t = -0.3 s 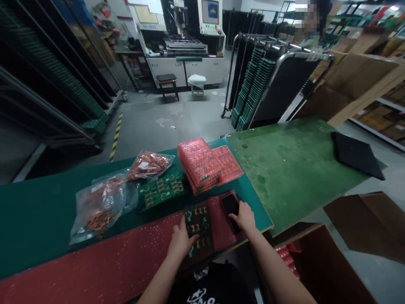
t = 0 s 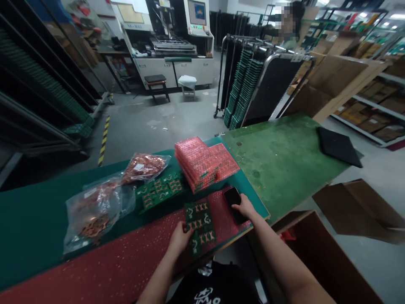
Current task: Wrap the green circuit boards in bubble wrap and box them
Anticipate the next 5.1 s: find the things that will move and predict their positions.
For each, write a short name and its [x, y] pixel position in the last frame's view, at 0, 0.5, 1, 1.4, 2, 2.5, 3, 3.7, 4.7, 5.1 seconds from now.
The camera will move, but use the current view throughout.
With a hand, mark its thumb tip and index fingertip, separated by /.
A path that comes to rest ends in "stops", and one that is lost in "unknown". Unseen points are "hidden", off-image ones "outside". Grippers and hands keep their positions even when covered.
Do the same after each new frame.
black smartphone: [235, 203] [242, 198] [256, 194] [254, 195] [261, 199] [266, 206] [260, 202] [250, 204] [235, 207] [235, 207]
pink bubble wrap sheet: [120, 261] [120, 261] [120, 261] [120, 261] [120, 261] [120, 261] [148, 258] [148, 258] [129, 267] [127, 270]
green circuit board: [200, 225] [208, 221] [208, 222] [208, 223] [210, 221] stops
left hand: [193, 227]/[188, 225] [200, 222]/[199, 224] [201, 223]/[197, 227] [201, 226]/[201, 226] [211, 222]/[203, 222] [242, 223]/[239, 209] [240, 227]/[238, 223] [226, 223]/[225, 221] [223, 235]/[215, 215] [223, 234]/[215, 214]
right hand: [233, 206]/[237, 199] [239, 200]/[242, 194] [252, 194]/[254, 190] [250, 195]/[253, 188] [260, 196]/[258, 196] [263, 202]/[261, 201] [258, 198]/[259, 197] [248, 200]/[248, 199] [242, 200]/[244, 202] [243, 199]/[245, 201]

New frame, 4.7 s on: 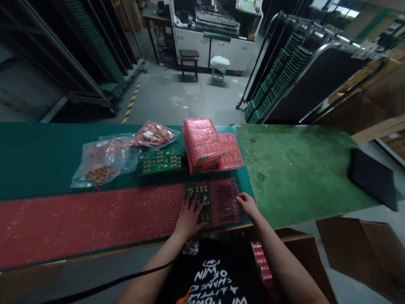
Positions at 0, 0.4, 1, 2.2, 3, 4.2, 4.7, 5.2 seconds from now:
pink bubble wrap sheet: [117, 218] [117, 217] [82, 224] [115, 215] [94, 220] [76, 228] [104, 222] [104, 222]
green circuit board: [161, 160] [161, 160] [161, 160] [161, 160] [161, 160] [161, 160] [158, 160] [196, 209]
left hand: [205, 223]/[204, 202] [206, 222]/[204, 201] [200, 222]/[201, 201] [203, 221]/[205, 202] [202, 221]/[205, 204] [166, 180]/[169, 173] [146, 159]/[147, 151] [190, 207]/[191, 208]
right hand: [235, 197]/[237, 200] [236, 197]/[238, 199] [204, 199]/[203, 195] [236, 197]/[234, 192] [215, 199]/[212, 192] [199, 215]/[194, 209] [198, 215]/[194, 208] [192, 221]/[188, 211]

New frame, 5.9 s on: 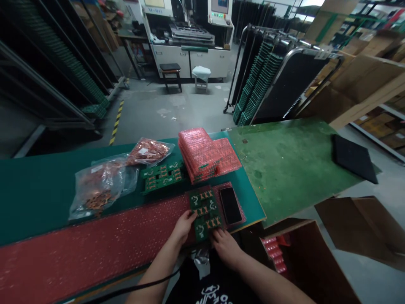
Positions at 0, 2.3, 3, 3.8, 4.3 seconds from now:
pink bubble wrap sheet: [114, 247] [91, 257] [48, 281] [81, 255] [50, 271]
green circuit board: [163, 176] [163, 176] [163, 176] [169, 177] [169, 216]
left hand: [199, 212]/[197, 212] [194, 213]/[191, 213] [156, 216]/[160, 222] [159, 193]/[163, 166] [166, 241]/[154, 219]
right hand: [211, 246]/[207, 235] [215, 213]/[213, 208] [163, 236]/[162, 219] [162, 240]/[165, 220] [170, 223]/[169, 218]

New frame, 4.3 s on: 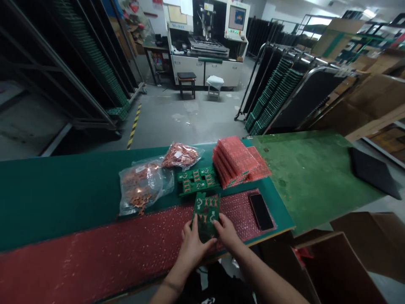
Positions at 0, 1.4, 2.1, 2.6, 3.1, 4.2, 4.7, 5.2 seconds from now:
pink bubble wrap sheet: [117, 253] [117, 253] [69, 277] [84, 262] [83, 266] [82, 274] [85, 273] [63, 284]
green circuit board: [197, 180] [197, 180] [197, 180] [197, 181] hidden [179, 236] [178, 237] hidden
left hand: [209, 238]/[194, 216] [212, 252]/[205, 230] [156, 237]/[161, 241] [162, 240]/[160, 239] [163, 241]/[160, 241] [163, 248]/[163, 238] [162, 250]/[162, 231] [121, 252]/[136, 259]
right hand: [212, 221]/[210, 217] [220, 217]/[220, 215] [162, 243]/[166, 231] [198, 184]/[197, 193] unknown

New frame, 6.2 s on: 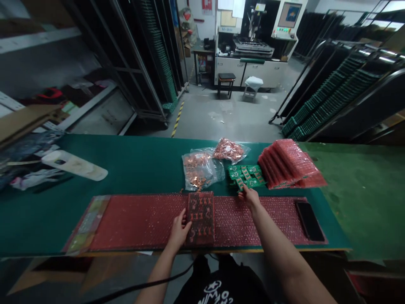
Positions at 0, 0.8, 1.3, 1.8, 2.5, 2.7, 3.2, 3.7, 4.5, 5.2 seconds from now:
pink bubble wrap sheet: [161, 221] [160, 221] [160, 221] [161, 225] [142, 224] [141, 222] [140, 228] [120, 229] [104, 234] [114, 232]
left hand: [189, 221]/[186, 210] [193, 229]/[189, 217] [192, 233]/[190, 222] [193, 236]/[191, 224] [151, 221]/[162, 225] [148, 222]/[155, 227] [146, 231]/[151, 216] [110, 236]/[119, 225] [94, 235]/[90, 222] [83, 231]/[80, 224]

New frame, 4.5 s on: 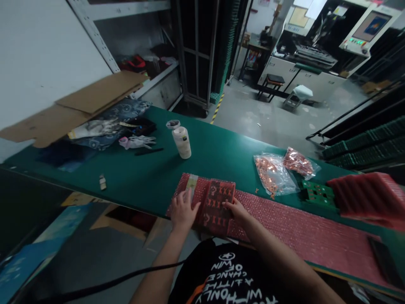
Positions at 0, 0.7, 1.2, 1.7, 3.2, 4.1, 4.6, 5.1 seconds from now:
pink bubble wrap sheet: [215, 207] [228, 208] [244, 207] [252, 204] [238, 168] [251, 184] [263, 194] [318, 216]
left hand: [197, 203]/[191, 191] [190, 197]/[183, 190] [219, 189]/[213, 188] [258, 217]/[256, 212] [239, 173]/[229, 161] [252, 188]/[241, 166] [261, 196]/[252, 174] [306, 216]/[298, 204]
right hand: [222, 204]/[223, 199] [240, 209]/[240, 200] [258, 208]/[255, 201] [259, 202]/[253, 201] [238, 177]/[240, 167] [249, 194]/[253, 182] [259, 202]/[262, 190] [329, 234]/[315, 215]

